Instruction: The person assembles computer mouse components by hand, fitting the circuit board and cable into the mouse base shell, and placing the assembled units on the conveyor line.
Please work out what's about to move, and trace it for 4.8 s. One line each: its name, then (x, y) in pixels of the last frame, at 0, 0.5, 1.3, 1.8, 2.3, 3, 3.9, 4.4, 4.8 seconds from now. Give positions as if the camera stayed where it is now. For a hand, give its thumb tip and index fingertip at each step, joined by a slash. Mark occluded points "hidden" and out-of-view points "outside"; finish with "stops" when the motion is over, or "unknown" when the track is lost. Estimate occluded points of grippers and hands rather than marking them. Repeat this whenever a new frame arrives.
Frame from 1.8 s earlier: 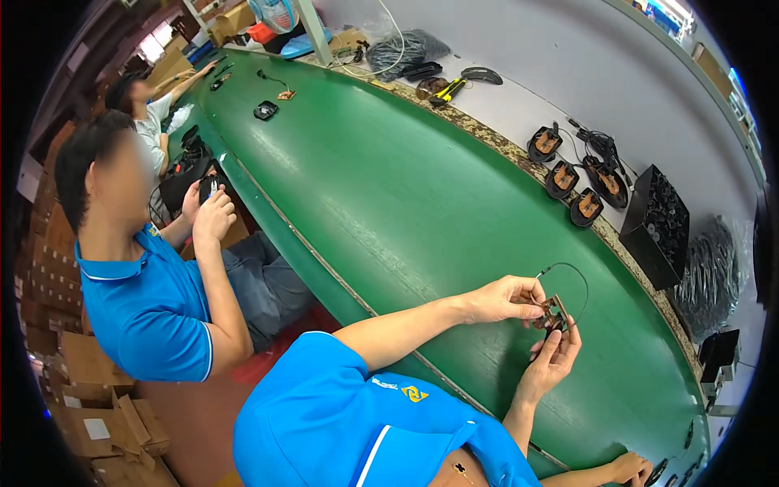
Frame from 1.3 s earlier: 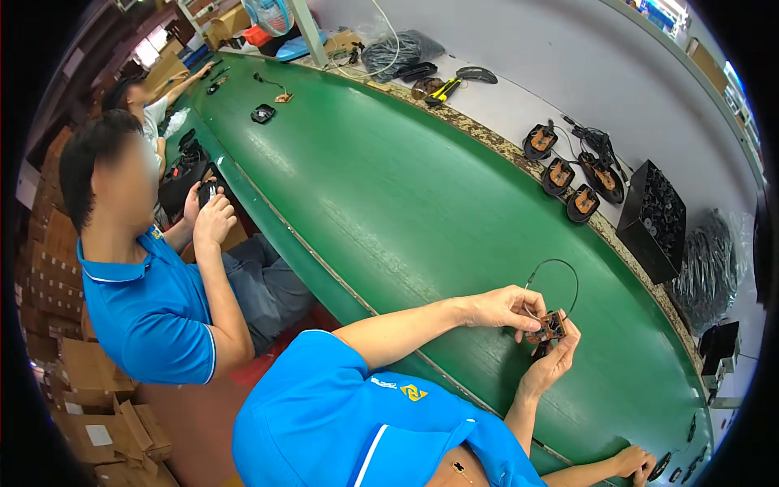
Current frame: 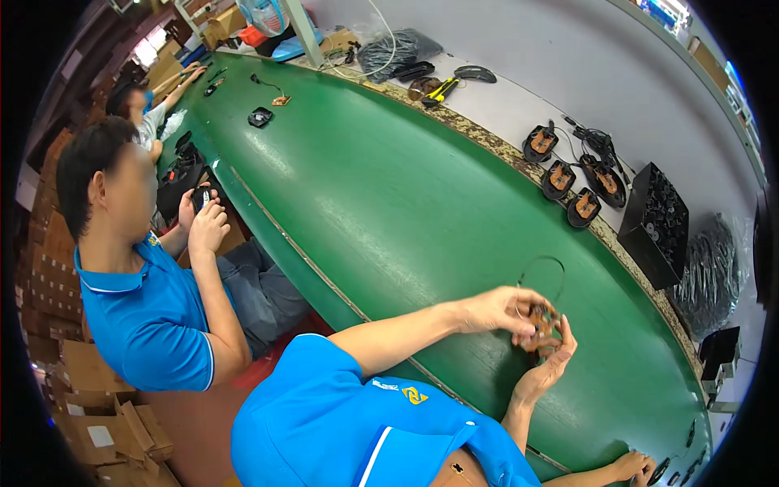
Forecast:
orange circuit board with black cable: (539, 329) (459, 85) (470, 103) stops
orange circuit board with black USB cable: (281, 101) (281, 101) (281, 101) (281, 101) (281, 101) (281, 101) (281, 101) (282, 110) (297, 113)
left hand: (528, 331)/(550, 305) (463, 83)/(466, 80) (405, 152)/(407, 143) (480, 245)/(485, 237) (477, 245)/(482, 236) (479, 246)/(483, 239) (345, 127)/(333, 113) (283, 114)/(273, 109) (295, 121)/(290, 114)
right hand: (568, 347)/(557, 319) (564, 325)/(557, 299) (531, 325)/(530, 310) (502, 341)/(501, 330) (484, 343)/(483, 334) (482, 344)/(482, 332) (491, 325)/(489, 315) (497, 300)/(494, 290) (498, 300)/(495, 291)

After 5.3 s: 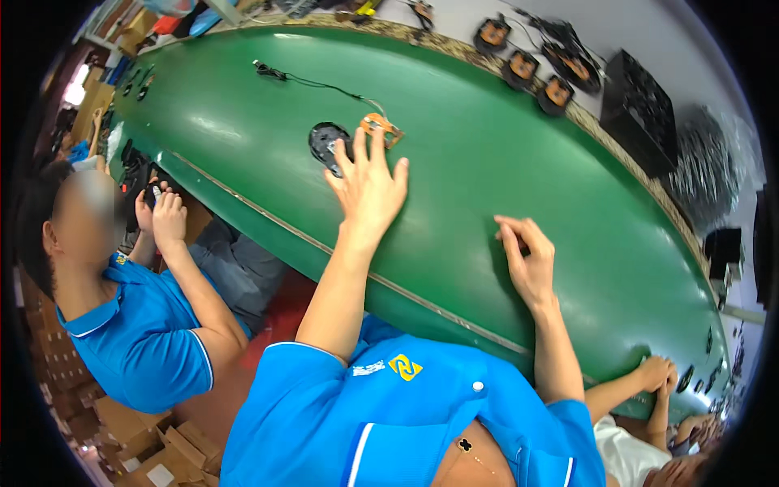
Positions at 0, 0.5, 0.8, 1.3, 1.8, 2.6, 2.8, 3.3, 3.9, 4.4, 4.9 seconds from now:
orange circuit board with black USB cable: (382, 129) (525, 224) (547, 219) (607, 246) (587, 234) (568, 230) (563, 239) (584, 229) (574, 229) (562, 253) (572, 252)
black mouse base shell: (330, 146) (463, 220) (455, 216) (505, 243) (498, 237) (538, 251) (538, 251) (538, 251) (538, 251) (541, 252) (548, 247)
left hand: (400, 170)/(373, 139) (424, 205)/(436, 152) (428, 220)/(448, 170) (477, 241)/(483, 218) (472, 237)/(478, 229) (509, 252)/(528, 200) (523, 260)/(543, 214) (549, 245)/(558, 206) (533, 230)/(542, 212) (522, 249)/(533, 239) (526, 246)/(538, 240)
right hand: (505, 236)/(501, 229) (498, 197)/(509, 166) (526, 212)/(545, 182) (590, 258)/(618, 247) (564, 250)/(595, 234) (533, 251)/(572, 222) (553, 242)/(587, 213) (544, 239)/(542, 223) (546, 261)/(552, 247) (539, 272)/(542, 267) (549, 268)/(551, 269)

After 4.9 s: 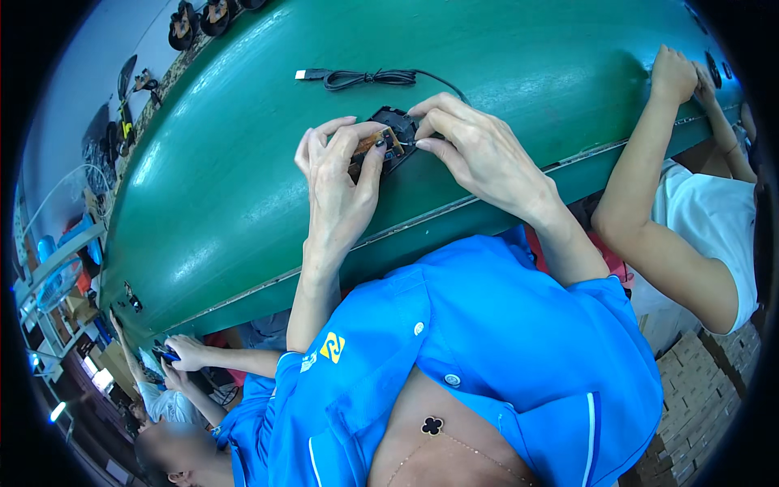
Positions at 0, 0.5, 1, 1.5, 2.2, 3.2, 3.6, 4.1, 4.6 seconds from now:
orange circuit board with black USB cable: (377, 146) (386, 136) (393, 136) (397, 128) (395, 131) (383, 151) (386, 155) (383, 166) (385, 168)
black mouse base shell: (385, 140) (392, 129) (399, 132) (405, 124) (397, 134) (381, 158) (379, 163) (371, 174) (369, 178)
left hand: (378, 155)/(382, 135) (387, 146)/(391, 122) (395, 145)/(394, 123) (400, 137)/(399, 117) (395, 142)/(393, 122) (388, 171)/(372, 137) (381, 178)/(370, 148) (367, 186)/(362, 167) (358, 192)/(347, 165)
right hand: (425, 144)/(430, 142) (427, 120)/(433, 119) (433, 117)/(438, 114) (431, 105)/(439, 113) (433, 110)/(438, 105) (419, 157)/(400, 125) (422, 157)/(402, 128) (414, 168)/(386, 142) (413, 171)/(386, 148)

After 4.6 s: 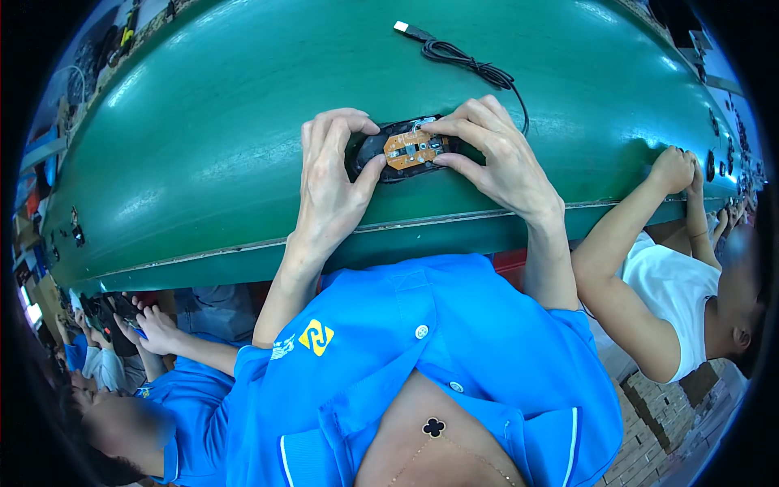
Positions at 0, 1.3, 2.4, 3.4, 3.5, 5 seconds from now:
orange circuit board with black USB cable: (415, 149) (438, 140) (428, 162) (440, 157) (440, 158) (438, 151)
black mouse base shell: (403, 152) (422, 143) (418, 165) (429, 158) stops
left hand: (374, 165)/(377, 131) (394, 160)/(401, 105) (396, 176)/(409, 138) (410, 169)/(416, 132) (412, 169)/(417, 132) (428, 186)/(425, 155)
right hand: (442, 161)/(426, 128) (460, 153)/(448, 122) (452, 172)/(438, 143) (460, 167)/(448, 157) (461, 167)/(448, 157) (461, 178)/(446, 151)

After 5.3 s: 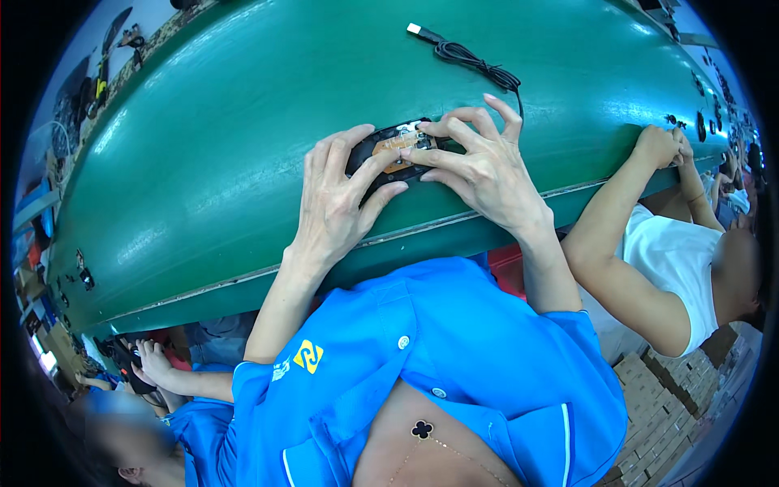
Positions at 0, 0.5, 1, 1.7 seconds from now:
orange circuit board with black USB cable: (403, 150) (410, 147) (437, 121) (396, 116)
black mouse base shell: (393, 155) (403, 149) (436, 123) (393, 120)
left hand: (398, 188)/(393, 161) (400, 180)/(401, 145) (427, 154)/(434, 118) (393, 147)/(394, 105)
right hand: (428, 178)/(411, 151) (439, 173)/(438, 132) (467, 147)/(471, 117) (427, 141)/(429, 106)

